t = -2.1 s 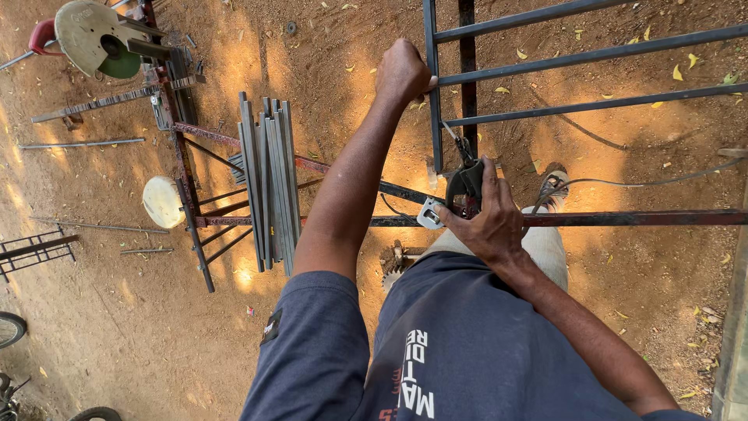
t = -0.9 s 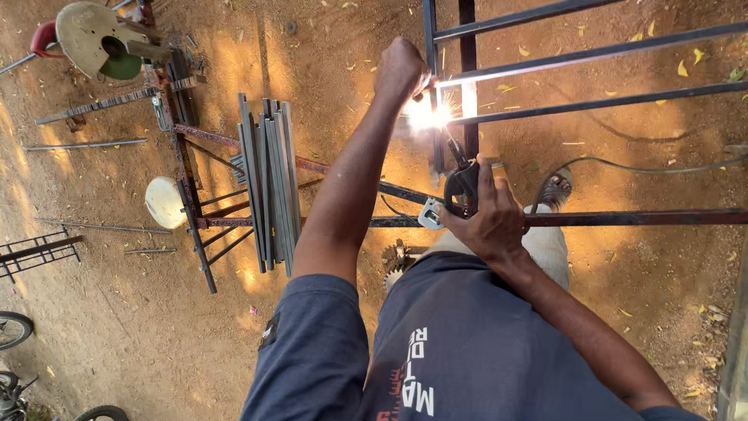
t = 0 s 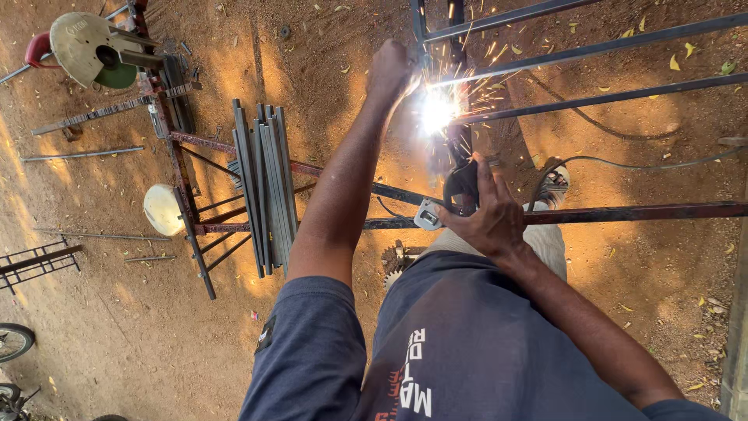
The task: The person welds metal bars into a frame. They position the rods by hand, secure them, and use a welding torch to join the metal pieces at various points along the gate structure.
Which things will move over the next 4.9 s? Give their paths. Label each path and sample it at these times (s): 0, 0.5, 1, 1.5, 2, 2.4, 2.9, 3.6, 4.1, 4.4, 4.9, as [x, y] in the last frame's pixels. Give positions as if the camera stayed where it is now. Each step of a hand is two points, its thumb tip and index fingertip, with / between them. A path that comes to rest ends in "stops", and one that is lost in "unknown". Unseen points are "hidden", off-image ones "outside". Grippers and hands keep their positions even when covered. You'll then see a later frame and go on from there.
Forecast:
black welding electrode holder: [462, 182] [576, 197] [701, 213] outside outside stops
grey metal gate frame with four long bars: [582, 51] [593, 34] [663, 52] [604, 76] [653, 57] [666, 58] [677, 58] [674, 61] [687, 67] [649, 64] [566, 66]
left hand: [418, 57]/[415, 65] [419, 76]/[414, 80] [395, 91]/[383, 99] [367, 117]/[363, 108] [370, 127]/[360, 119] [383, 127]/[375, 121] [386, 124]/[382, 122] [387, 129]/[382, 123] [384, 126]/[377, 130] [389, 113]/[382, 118] [376, 110]/[379, 109]

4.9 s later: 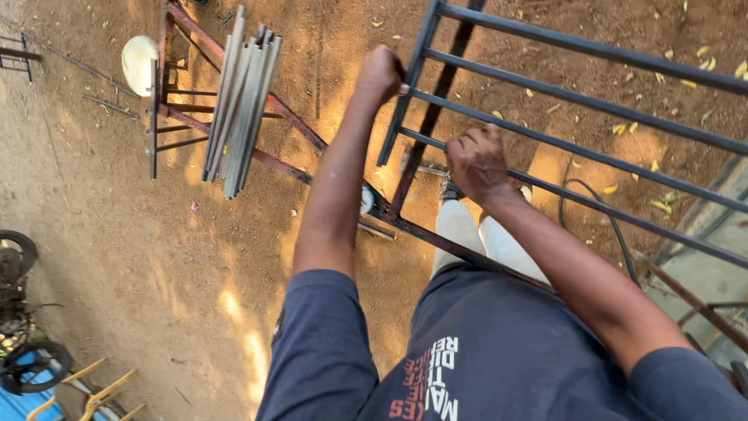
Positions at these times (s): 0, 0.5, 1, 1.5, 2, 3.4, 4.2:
grey metal gate frame with four long bars: [590, 129] [563, 119] [539, 105] [539, 105] [583, 135] [580, 139] [568, 128]
white and teal tape measure: [366, 200] [366, 200] [377, 194] [410, 226] [394, 210] [399, 191] [403, 203]
left hand: [399, 74]/[402, 76] [407, 96]/[401, 87] [390, 205]/[355, 166] [419, 229]/[383, 199] [398, 196]/[397, 197] [403, 173]/[399, 177] [426, 193]/[392, 182]
right hand: [451, 144]/[455, 151] [417, 145]/[422, 141] [446, 170]/[448, 155] [400, 216]/[402, 214] [507, 32]/[515, 24] [557, 55]/[557, 52] [566, 48]/[565, 41]

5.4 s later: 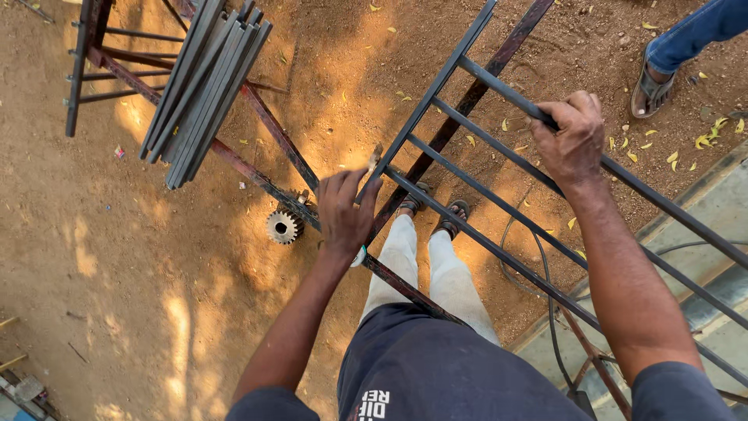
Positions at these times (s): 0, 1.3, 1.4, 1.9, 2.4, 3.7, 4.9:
grey metal gate frame with four long bars: [561, 216] [572, 222] [572, 222] [571, 224] [571, 227] [545, 235] [534, 234]
left hand: [378, 182]/[363, 169] [454, 72]/[454, 65] [454, 73]/[454, 64] [454, 74]/[456, 67] [452, 75]/[453, 71] [445, 64]/[449, 65] [456, 83]/[455, 81]
right hand: [529, 120]/[538, 118] [526, 126]/[535, 124] [525, 129]/[535, 125] [527, 129]/[535, 125] [527, 130]/[535, 126] [524, 132]/[532, 131] [531, 141]/[539, 141]

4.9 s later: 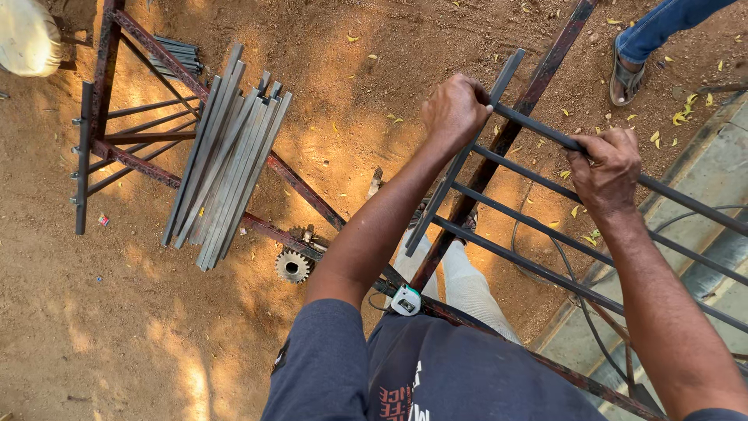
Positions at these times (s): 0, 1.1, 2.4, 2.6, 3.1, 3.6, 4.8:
grey metal gate frame with four long bars: [602, 240] [594, 233] [601, 245] [607, 244] [607, 248] [629, 244] [581, 241]
left hand: [487, 108]/[485, 106] [490, 104]/[487, 100] [445, 99]/[442, 87] [433, 97]/[435, 88] [423, 97]/[427, 88] [432, 93]/[432, 81] [440, 107]/[437, 97]
right hand: [569, 148]/[575, 146] [569, 165]/[586, 145] [711, 353]/[716, 371] [733, 358]/[716, 365] [733, 365]/[717, 373] [734, 358]/[747, 381] unknown

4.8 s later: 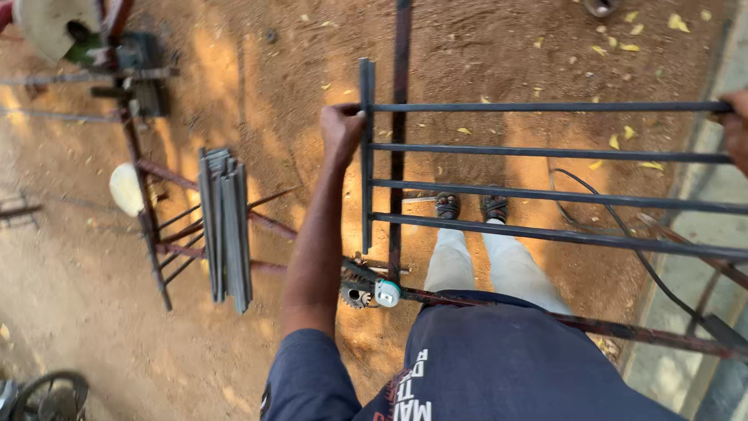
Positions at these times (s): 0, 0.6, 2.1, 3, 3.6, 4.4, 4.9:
grey metal gate frame with four long bars: [561, 175] [631, 181] [536, 148] [504, 161] [489, 161] [486, 151] [487, 152]
left hand: [365, 114]/[362, 106] [349, 117]/[346, 109] [505, 226]/[484, 213] [506, 224]/[479, 219] [507, 229]/[477, 226] [497, 224]/[471, 222] [497, 228]/[471, 221]

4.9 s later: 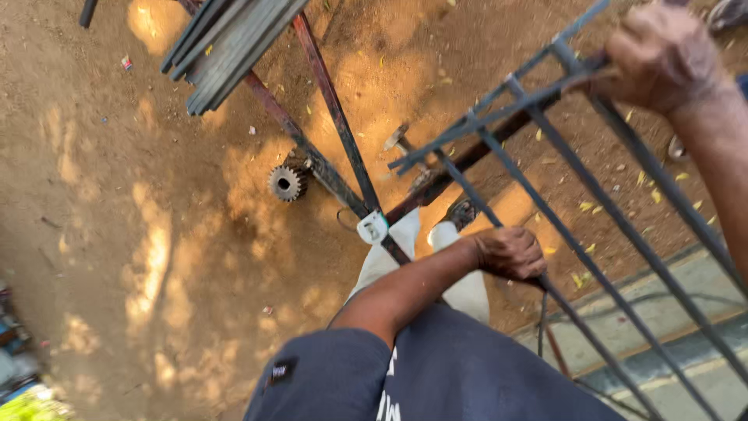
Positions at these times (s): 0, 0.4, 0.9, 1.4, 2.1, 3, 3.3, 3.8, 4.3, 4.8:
black welding electrode holder: outside outside outside outside outside outside outside outside outside [422, 292]
grey metal gate frame with four long bars: [608, 228] [597, 231] [593, 225] [599, 225] [608, 229] [615, 276] [579, 244] [628, 223] [628, 223] [622, 252]
left hand: [543, 289]/[522, 263] [546, 283]/[524, 259] [547, 284]/[524, 257] [548, 287]/[523, 261] [550, 290]/[525, 261] [550, 309]/[529, 283] [550, 323]/[572, 302] [499, 174]/[494, 172] [537, 82]/[539, 59] [561, 54]/[560, 37]
right hand: [574, 88]/[628, 54] [558, 60]/[599, 31] [558, 52]/[598, 14] [557, 49]/[590, 9] [580, 23]/[578, 33] [652, 409]/[662, 410] outside outside outside [373, 295]/[444, 294]

